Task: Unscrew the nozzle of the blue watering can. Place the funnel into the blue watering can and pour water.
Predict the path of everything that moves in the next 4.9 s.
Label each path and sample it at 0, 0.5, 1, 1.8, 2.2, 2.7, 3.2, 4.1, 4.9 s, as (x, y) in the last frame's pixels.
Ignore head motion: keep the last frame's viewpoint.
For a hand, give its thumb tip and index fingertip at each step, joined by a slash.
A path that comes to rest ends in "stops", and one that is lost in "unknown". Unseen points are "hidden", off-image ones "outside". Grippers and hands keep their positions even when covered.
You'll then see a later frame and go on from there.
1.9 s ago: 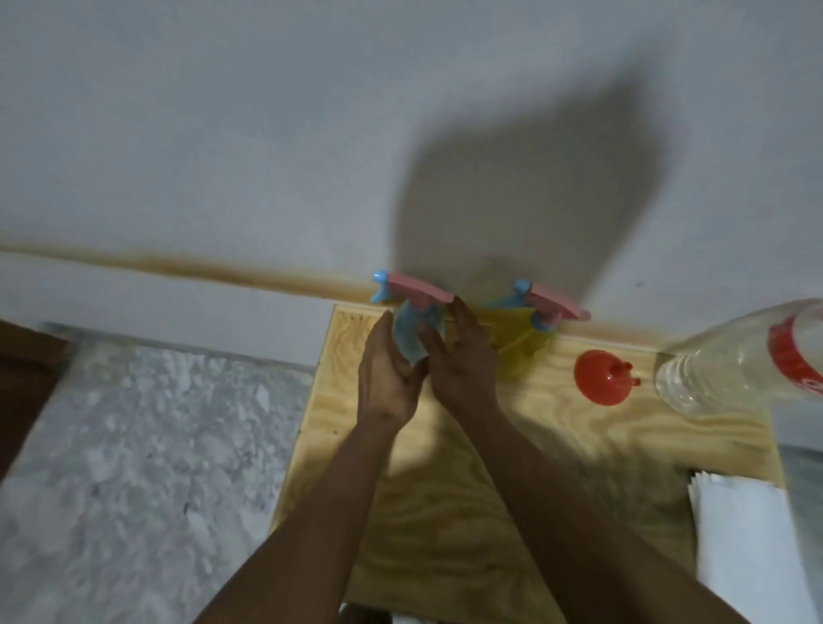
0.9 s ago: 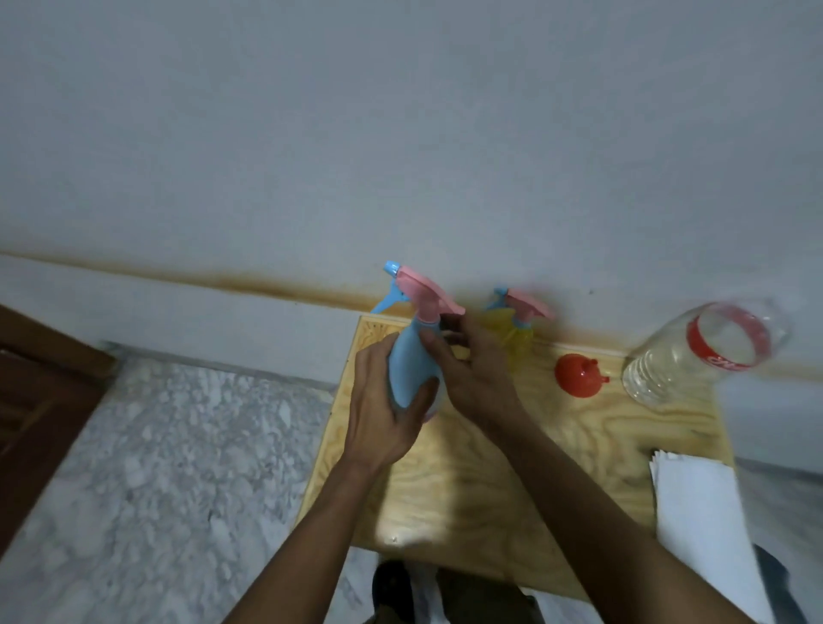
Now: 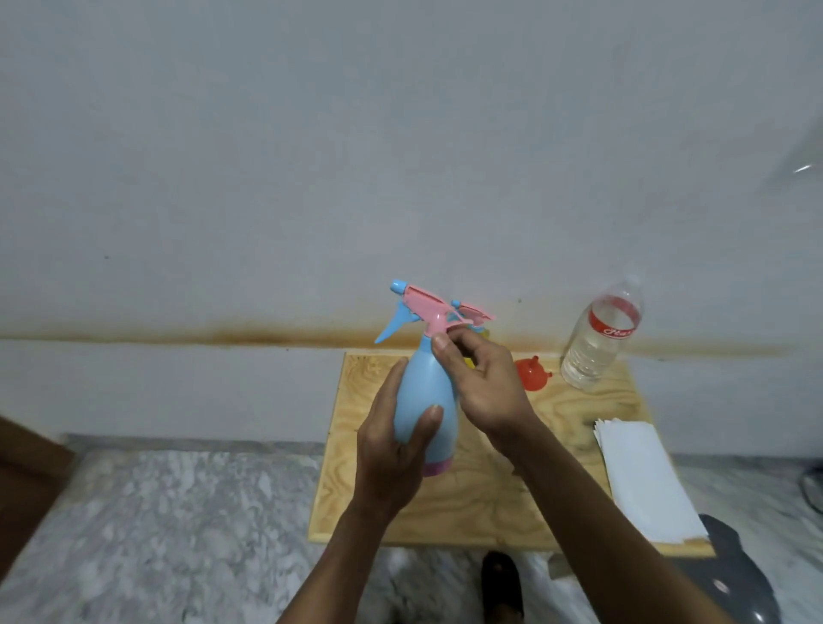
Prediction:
blue spray bottle body: (426, 407) (416, 401) (395, 402) (400, 403) (397, 398) (402, 406) (411, 418) (420, 420) (427, 431)
pink and blue spray nozzle: (423, 310) (412, 307) (401, 302) (401, 297) (392, 294) (392, 290) (436, 271) (451, 375) (445, 394)
left hand: (433, 400)/(399, 358) (423, 397)/(395, 355) (396, 395)/(372, 349) (402, 396)/(377, 349) (401, 393)/(372, 347) (408, 403)/(379, 355) (430, 418)/(392, 375) (434, 421)/(394, 402) (441, 442)/(410, 418)
right hand: (435, 335)/(426, 344) (416, 328)/(414, 324) (392, 330)/(395, 321) (404, 324)/(392, 329) (402, 322)/(398, 316) (409, 312)/(402, 308) (440, 301)/(439, 291) (443, 392)/(451, 386) (438, 411)/(446, 403)

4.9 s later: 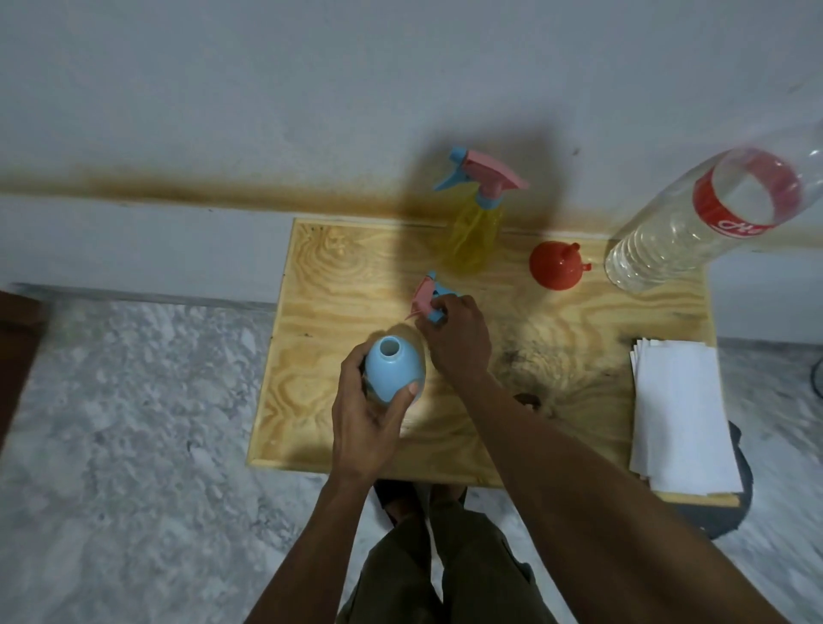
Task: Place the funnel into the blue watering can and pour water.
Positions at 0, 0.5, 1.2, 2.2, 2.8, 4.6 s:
blue spray bottle body: (393, 368) (406, 374) (409, 373) (403, 382) (394, 387) (405, 377)
red funnel: (557, 264) (557, 264) (539, 278) (414, 352) (403, 364) (404, 366)
left hand: (413, 383)/(371, 343) (430, 395)/(389, 350) (439, 394)/(393, 348) (426, 406)/(408, 360) (414, 399)/(393, 377) (809, 258)/(718, 190)
right hand: (420, 318)/(432, 305) (475, 307)/(486, 294) (537, 278)/(548, 255) (410, 400)/(440, 372) (411, 408)/(427, 363) (819, 183)/outside

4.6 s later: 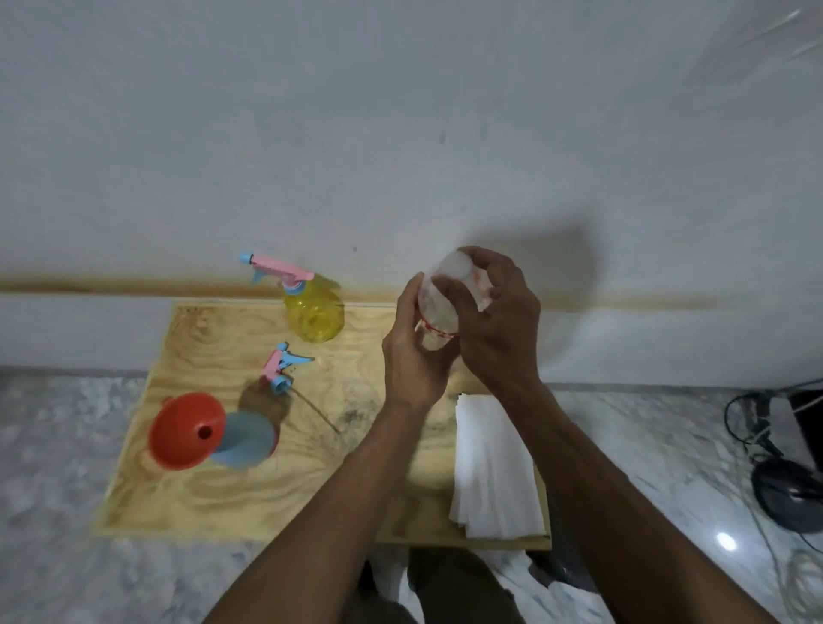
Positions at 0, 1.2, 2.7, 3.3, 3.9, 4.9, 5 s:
clear water bottle with red label: (446, 302) (324, 466) (316, 488) (321, 482) (326, 462) (330, 453) (328, 449)
white bottle cap: (457, 265) (286, 479) (274, 491) (277, 482) (419, 438) hidden hidden
left hand: (467, 331)/(424, 280) (350, 504)/(303, 430) (323, 531)/(279, 426) (325, 519)/(283, 426) (333, 499)/(290, 424) stops
right hand: (443, 280)/(460, 258) (285, 473)/(314, 437) (272, 481)/(287, 445) (267, 479)/(294, 429) (415, 443)/(423, 418) (321, 525)/(363, 425) (306, 517)/(353, 421)

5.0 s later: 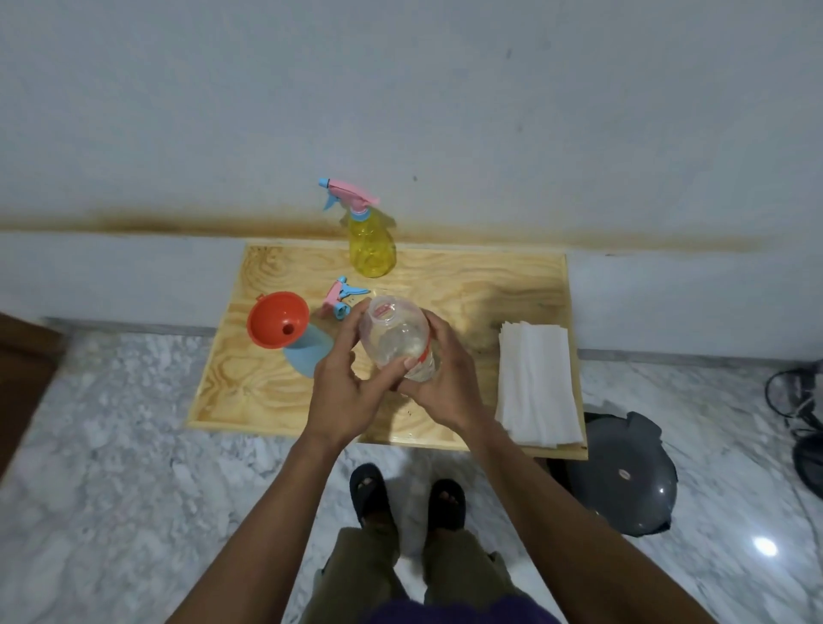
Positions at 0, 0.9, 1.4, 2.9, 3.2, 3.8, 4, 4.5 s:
clear water bottle with red label: (396, 336) (373, 321) (359, 317) (386, 311) stops
left hand: (408, 357)/(371, 296) (286, 339)/(235, 294) (288, 339)/(254, 293) stops
right hand: (380, 384)/(418, 313) (347, 360)/(380, 293) (342, 352)/(360, 279) (391, 343)/(359, 279) (390, 345)/(357, 279) (394, 342)/(359, 277) stops

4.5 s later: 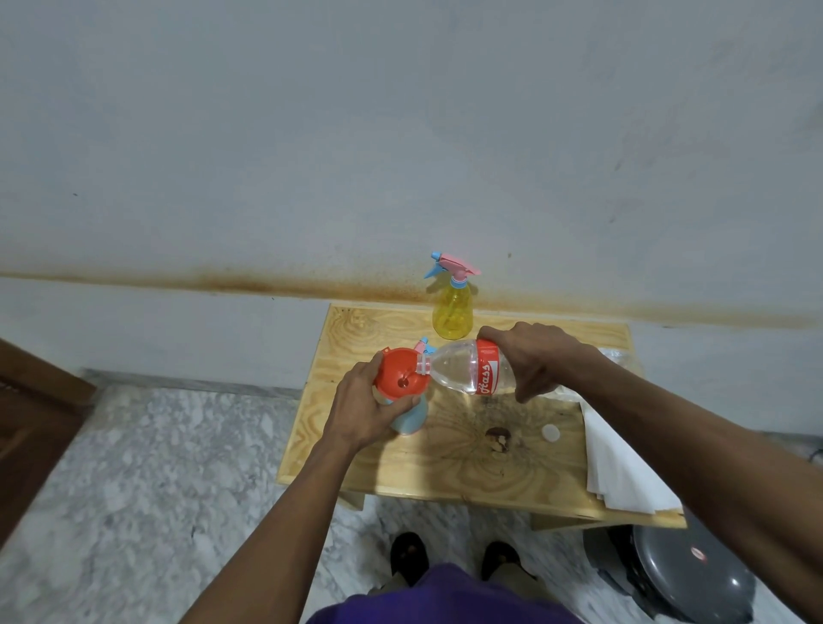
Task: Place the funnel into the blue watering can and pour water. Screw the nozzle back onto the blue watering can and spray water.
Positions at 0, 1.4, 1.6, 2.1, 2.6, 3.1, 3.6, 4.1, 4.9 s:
red funnel: (401, 373) (401, 373) (399, 375) (400, 375) (399, 374) (482, 440) (482, 430) (473, 432) (473, 432)
clear water bottle with red label: (508, 369) (526, 362) (544, 360) stops
left hand: (418, 397)/(385, 347) (420, 396)/(386, 346) (416, 399)/(382, 348) (415, 398)/(383, 347) (422, 394)/(381, 351) (494, 469)/(476, 404) (486, 457)/(484, 401) (469, 440)/(439, 442) (413, 405)/(395, 370)
right hand: (518, 398)/(481, 336) (498, 372)/(539, 333) (514, 370)/(557, 336) (516, 376)/(563, 341) (514, 383)/(560, 346) (511, 387)/(559, 347) (525, 394)/(559, 351) (525, 460)/(536, 444) (411, 363)/(424, 356)

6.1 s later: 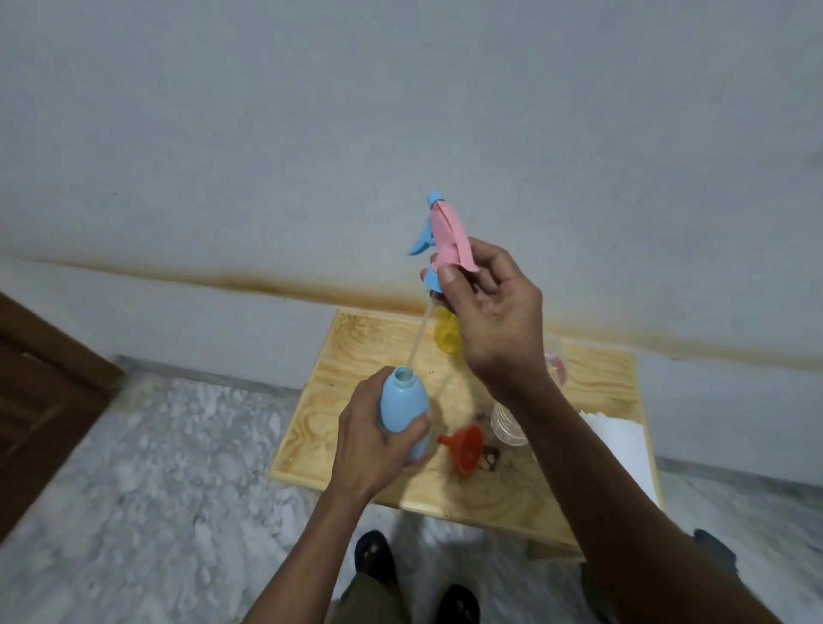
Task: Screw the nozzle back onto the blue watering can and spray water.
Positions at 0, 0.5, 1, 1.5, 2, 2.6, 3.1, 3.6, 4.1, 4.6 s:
blue spray bottle body: (405, 413) (393, 402) (342, 398) (346, 381) (350, 374) (352, 378) (354, 384) (363, 392) (394, 422) (409, 443)
pink and blue spray nozzle: (445, 242) (398, 291) (340, 301) (368, 283) (375, 264) (359, 288) (357, 275) (369, 280) (410, 310) (428, 347)
left hand: (427, 416)/(398, 370) (406, 399)/(371, 343) (353, 390)/(322, 341) (357, 367)/(328, 325) (346, 347)/(335, 311) (340, 347)/(332, 313) (347, 351)/(338, 321) (353, 359)/(351, 334) (388, 376)/(380, 367) (417, 447)/(404, 403)
right hand: (447, 268)/(450, 245) (405, 320)/(402, 292) (344, 339)/(344, 308) (346, 321)/(356, 305) (365, 304)/(354, 300) (357, 307)/(356, 298) (355, 309)/(359, 303) (371, 307)/(366, 307) (394, 311)/(381, 318) (411, 349)/(406, 362)

